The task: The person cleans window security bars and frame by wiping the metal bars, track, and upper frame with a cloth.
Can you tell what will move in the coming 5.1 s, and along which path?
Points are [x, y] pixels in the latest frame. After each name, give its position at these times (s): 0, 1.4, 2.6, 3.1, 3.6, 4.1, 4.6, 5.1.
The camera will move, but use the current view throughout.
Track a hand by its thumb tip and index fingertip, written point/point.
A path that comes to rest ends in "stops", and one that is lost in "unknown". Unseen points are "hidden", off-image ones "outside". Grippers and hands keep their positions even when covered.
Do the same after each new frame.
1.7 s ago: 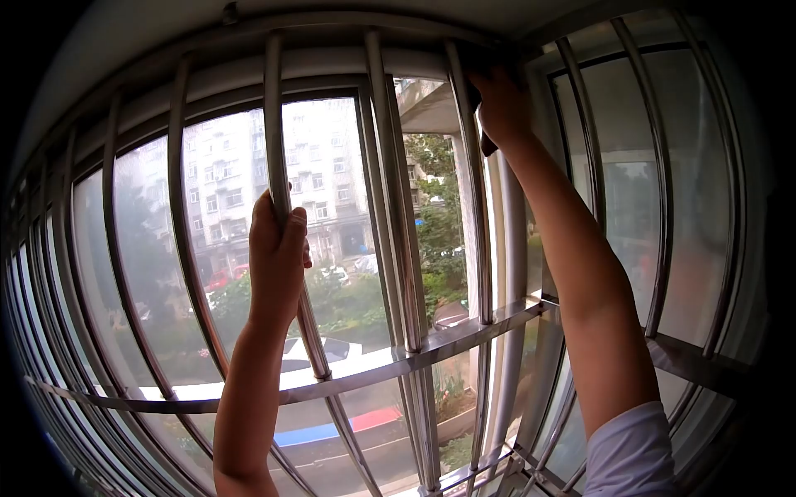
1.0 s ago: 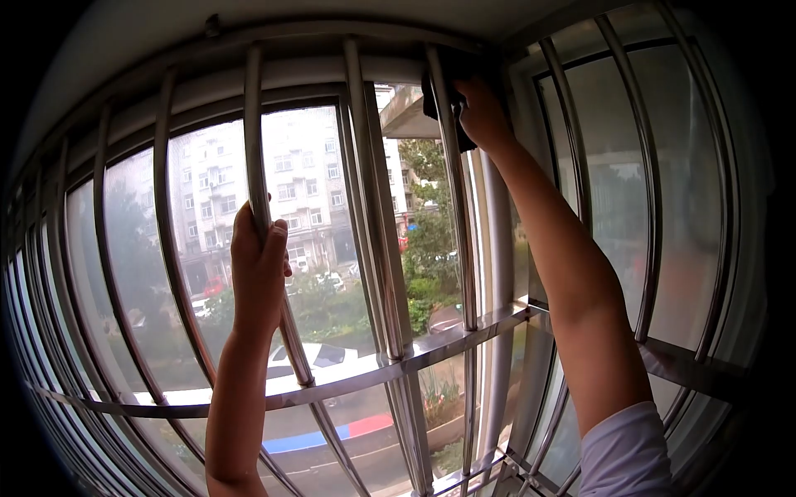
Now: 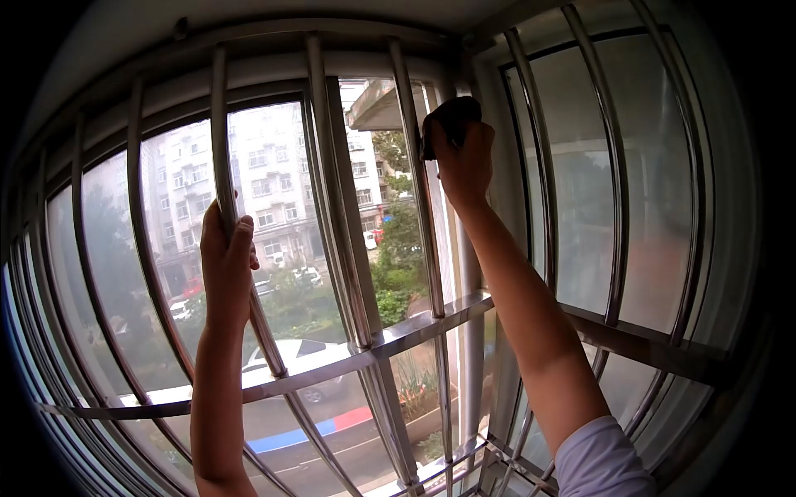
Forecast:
dark cleaning cloth: [450, 122] [366, 58] [175, 97] [172, 95] [186, 74] [112, 106] [109, 124] [120, 112]
left hand: [246, 219]/[238, 196] [249, 228]/[241, 204] [132, 350]/[100, 314] [135, 354]/[101, 319] [137, 358]/[102, 321] [138, 358]/[102, 322] [141, 363]/[99, 321] [145, 365]/[102, 322]
right hand: [431, 128]/[458, 123] [363, 59]/[380, 41] [169, 108]/[180, 69] [178, 99]/[175, 80] [200, 74]/[194, 69] [111, 118]/[112, 87] [112, 127]/[107, 105] [132, 107]/[120, 99]

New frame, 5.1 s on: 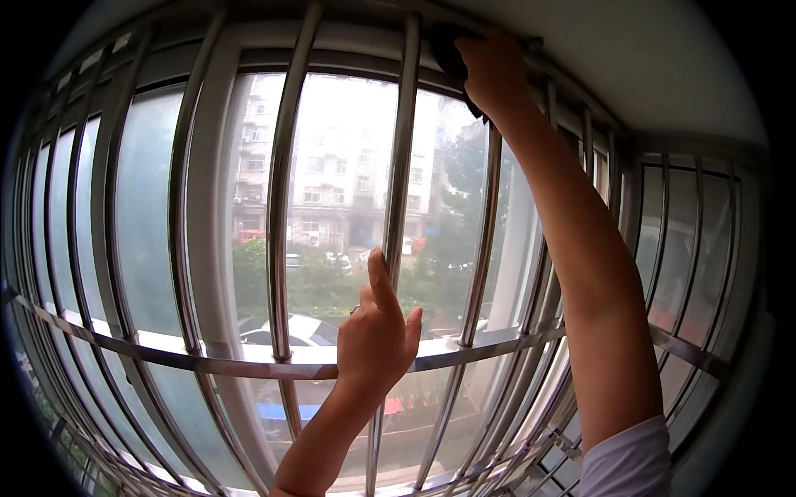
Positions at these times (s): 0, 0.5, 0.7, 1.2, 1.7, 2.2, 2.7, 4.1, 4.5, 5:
dark cleaning cloth: [453, 57] [442, 60] [450, 64] [441, 146] [442, 167] [369, 45] [363, 39] [359, 48] [260, 31] [257, 16]
left hand: [409, 314]/[367, 253] [414, 316]/[366, 254] [406, 319]/[372, 257] [305, 302]/[270, 279] [297, 311]/[268, 300] [304, 330]/[273, 303] [310, 337]/[269, 297] [307, 336]/[268, 296] [198, 319]/[168, 287] [203, 328]/[180, 301]
right hand: [476, 68]/[460, 47] [457, 72]/[457, 56] [462, 74]/[466, 63] [447, 160]/[452, 136] [448, 182]/[457, 159] [385, 50]/[381, 24] [380, 43]/[372, 24] [375, 34]/[377, 23] [273, 26]/[266, 14] [252, 51]/[242, 33]

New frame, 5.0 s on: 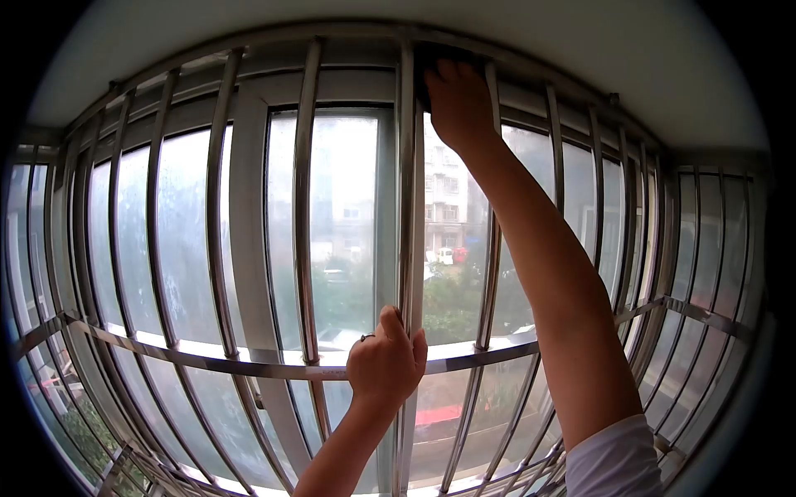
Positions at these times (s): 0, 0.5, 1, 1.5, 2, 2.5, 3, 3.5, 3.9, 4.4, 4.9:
dark cleaning cloth: [442, 62] [442, 70] [467, 151] [469, 206] [463, 263] [506, 293] [480, 147] [433, 160] [438, 165] stops
left hand: [416, 334]/[389, 315] [415, 340]/[389, 314] [425, 296]/[385, 260] [401, 169]/[406, 177] [354, 146]/[378, 148] [511, 233]/[493, 225] [466, 137]/[467, 106] [429, 98]/[418, 71] [439, 109]/[436, 77] [461, 105]/[470, 79] [450, 112]/[477, 97]
right hand: [438, 94]/[427, 75] [459, 76]/[458, 70] [470, 140]/[476, 119] [485, 217]/[483, 181] [506, 251]/[495, 211] [493, 209]/[490, 194] [547, 211]/[558, 185] [550, 225]/[549, 189] [552, 227]/[544, 203] [550, 227]/[542, 214] [550, 226]/[541, 216]

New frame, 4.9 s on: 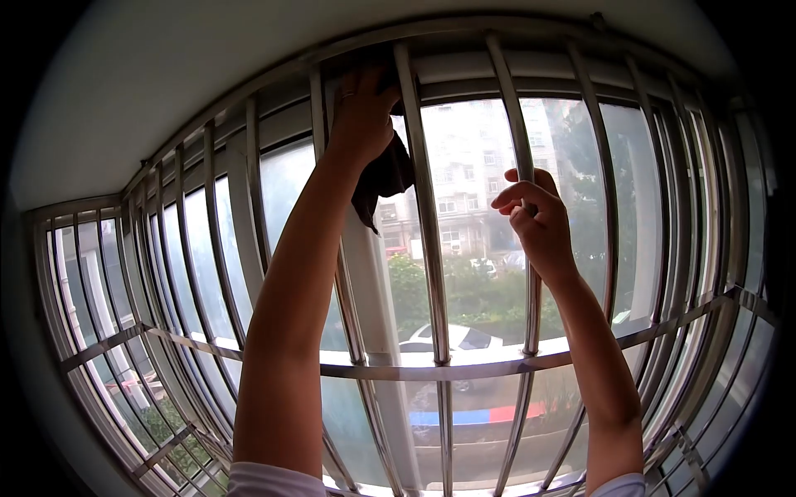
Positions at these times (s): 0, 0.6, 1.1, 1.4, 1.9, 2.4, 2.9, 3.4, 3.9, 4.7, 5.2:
dark cleaning cloth: [387, 168] [392, 179] [391, 176] [395, 184] [431, 159] [476, 147] [455, 132] [481, 147] [547, 124] [561, 149] [624, 217]
left hand: [385, 112]/[407, 85] [381, 116]/[379, 75] [389, 112]/[414, 74] [376, 120]/[390, 83] [442, 69]/[448, 54] [478, 72]/[476, 57] [451, 59]/[450, 43] [473, 70]/[472, 59] [543, 37]/[535, 33] [555, 75]/[552, 62] [649, 157]/[644, 136]
right hand: [521, 214]/[497, 204] [522, 215]/[500, 208] [521, 216]/[500, 208] [520, 216]/[502, 210] [518, 212]/[500, 210] [514, 212]/[499, 209] [517, 215]/[501, 211] [515, 216]/[500, 211] [600, 220]/[606, 198] [607, 255]/[618, 224] [644, 188]/[643, 166]

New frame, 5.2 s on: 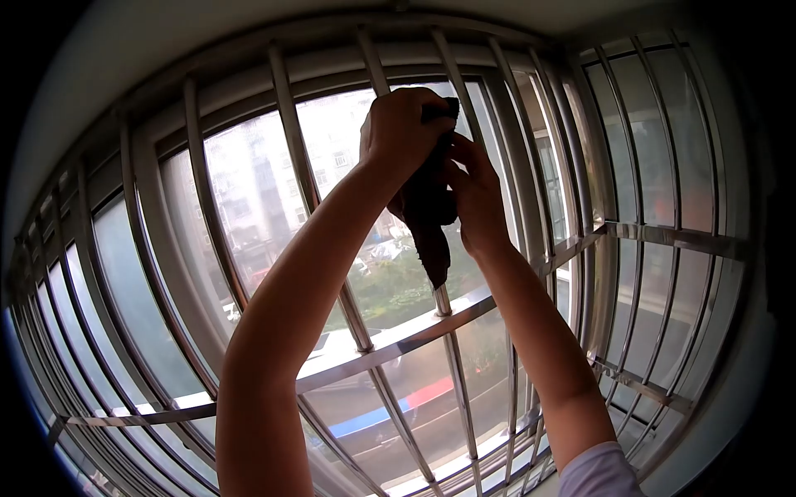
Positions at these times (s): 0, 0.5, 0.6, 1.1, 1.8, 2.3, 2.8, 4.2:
dark cleaning cloth: [428, 193] [401, 179] [406, 166] [414, 150] [405, 139] [400, 190] [412, 248] [174, 348]
left hand: [448, 125]/[442, 105] [398, 99]/[408, 82] [381, 99]/[396, 82] [360, 113]/[379, 97] [355, 102]/[369, 91] [356, 172]/[362, 158] [380, 244]/[377, 218] [193, 332]/[156, 319]
right hand: [445, 157]/[446, 135] [414, 103]/[428, 90] [422, 97]/[437, 86] [396, 84]/[395, 68] [393, 67]/[389, 61] [377, 105]/[390, 83] [396, 157]/[401, 158] [264, 368]/[265, 307]

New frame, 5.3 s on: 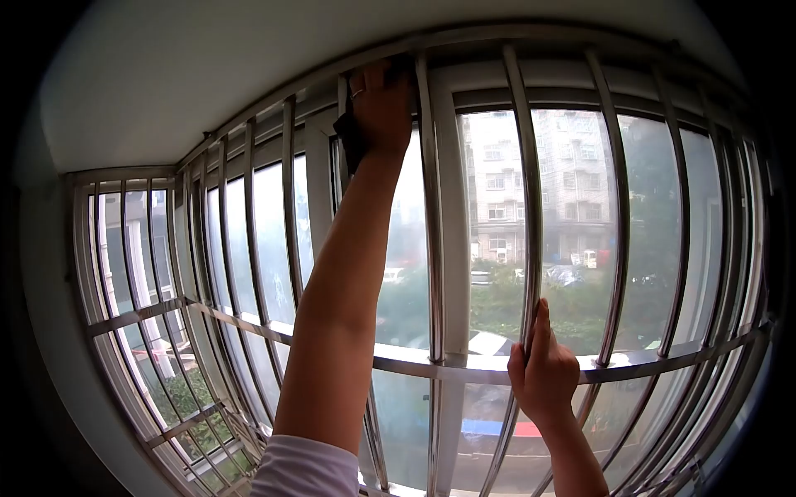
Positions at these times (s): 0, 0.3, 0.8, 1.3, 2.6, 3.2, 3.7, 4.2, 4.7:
dark cleaning cloth: [353, 130] [318, 130] [313, 131] [398, 100] [415, 99] [488, 88] [567, 22] [389, 106] [514, 71]
left hand: [398, 81]/[397, 73] [363, 83]/[369, 75] [363, 86]/[369, 80] [475, 65]/[485, 55] [463, 45]/[458, 39] [537, 43]/[532, 37] [573, 49]/[572, 41] [446, 49]/[441, 45] [556, 25]/[556, 16]
right hand: [519, 349]/[548, 299] [520, 350]/[549, 300] [522, 351]/[549, 302] [521, 351]/[548, 302] [520, 351]/[546, 305] [517, 355]/[545, 305] [515, 356]/[546, 305] [517, 357]/[547, 305] [539, 382]/[549, 343]

